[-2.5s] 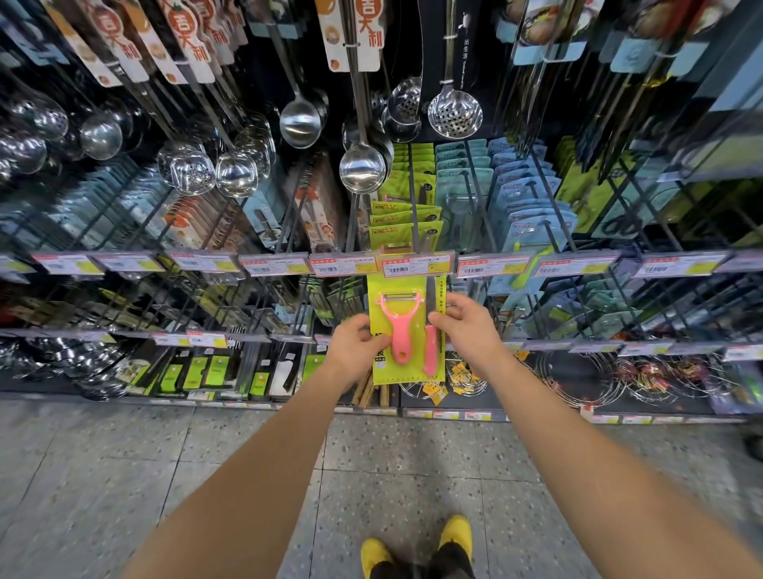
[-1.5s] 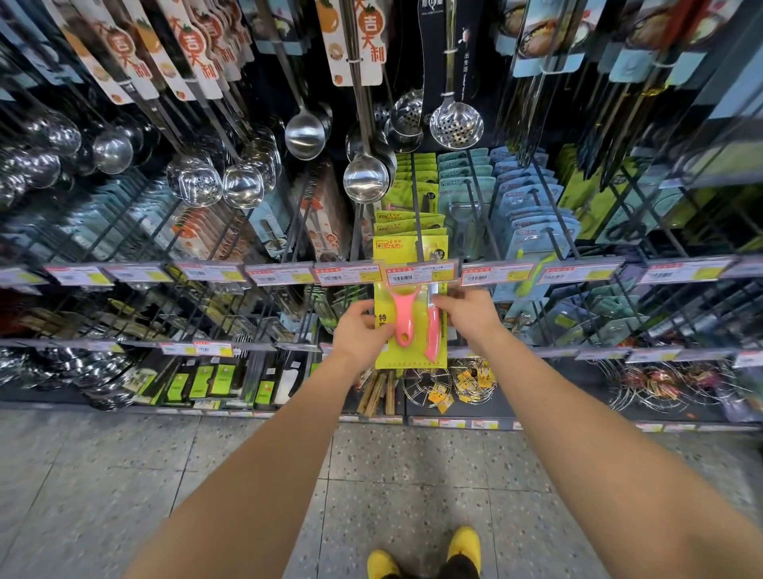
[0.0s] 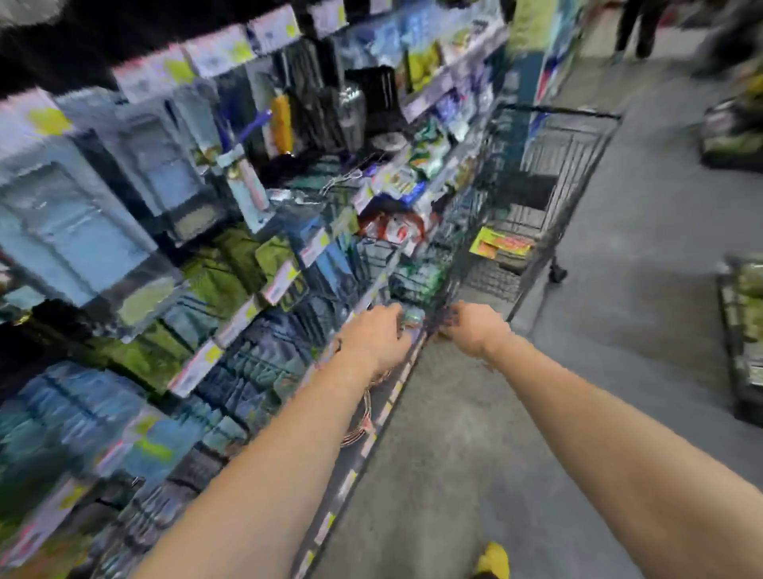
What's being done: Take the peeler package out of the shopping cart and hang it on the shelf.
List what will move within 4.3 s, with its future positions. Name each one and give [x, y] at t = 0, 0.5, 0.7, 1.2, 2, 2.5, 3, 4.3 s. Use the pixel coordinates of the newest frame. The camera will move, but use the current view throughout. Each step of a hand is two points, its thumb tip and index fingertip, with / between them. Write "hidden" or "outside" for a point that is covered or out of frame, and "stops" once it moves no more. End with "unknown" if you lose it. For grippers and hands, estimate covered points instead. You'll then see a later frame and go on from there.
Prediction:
pink peeler and knife pack on yellow-green card: [484, 247] [484, 247] [484, 247] [484, 247] [484, 247] [484, 247] [492, 248] [492, 133]
pink peeler and knife pack on yellow-green card: [508, 242] [508, 242] [508, 242] [508, 242] [508, 242] [503, 242] [509, 242] [535, 129]
left hand: [408, 331]/[402, 316] [494, 227]/[484, 219] [494, 206]/[486, 202] [498, 175]/[492, 175] [490, 203]/[482, 204] [484, 241]/[477, 238] [494, 238]/[479, 242] [489, 136]/[488, 135]
right hand: [446, 329]/[448, 324] [539, 236]/[536, 231] [543, 213]/[542, 212] [534, 180]/[529, 182] [521, 209]/[520, 212] [503, 236]/[510, 237] [511, 240]/[515, 240] [540, 133]/[542, 133]

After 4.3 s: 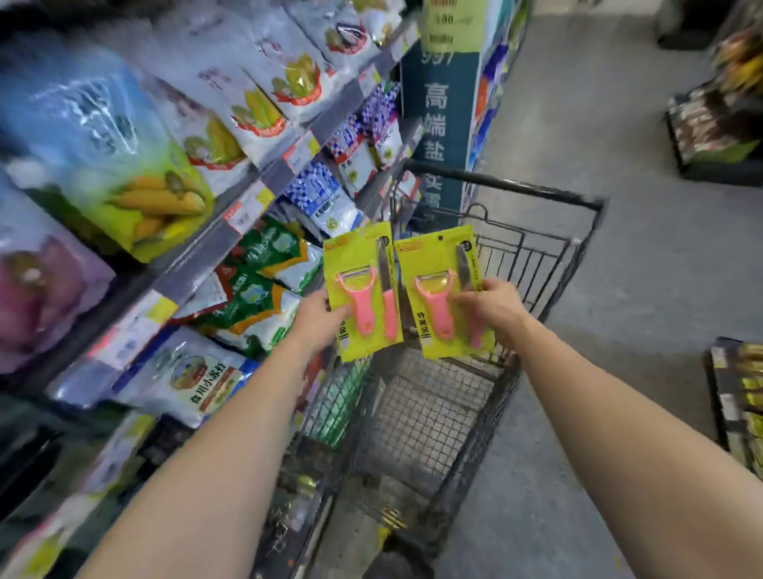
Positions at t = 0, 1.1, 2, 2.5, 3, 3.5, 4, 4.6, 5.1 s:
right hand: [453, 304]/[459, 302] outside unknown

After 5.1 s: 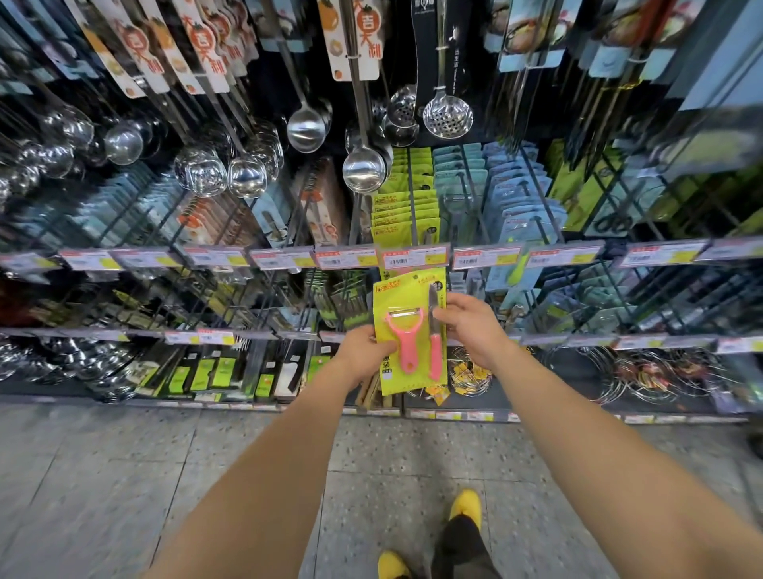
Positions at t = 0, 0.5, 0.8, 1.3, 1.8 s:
pink peeler and knife pack on yellow-green card: [410, 331] [413, 320] [412, 312] [412, 300] [411, 258]
left hand: [396, 349]/[389, 349] [397, 332]/[391, 333] [394, 318]/[392, 317] [395, 309]/[387, 312] [390, 322]/[376, 306]
right hand: [434, 315]/[428, 308] [434, 301]/[430, 292] [434, 290]/[432, 278] [431, 280]/[429, 278] [442, 275]/[444, 281]

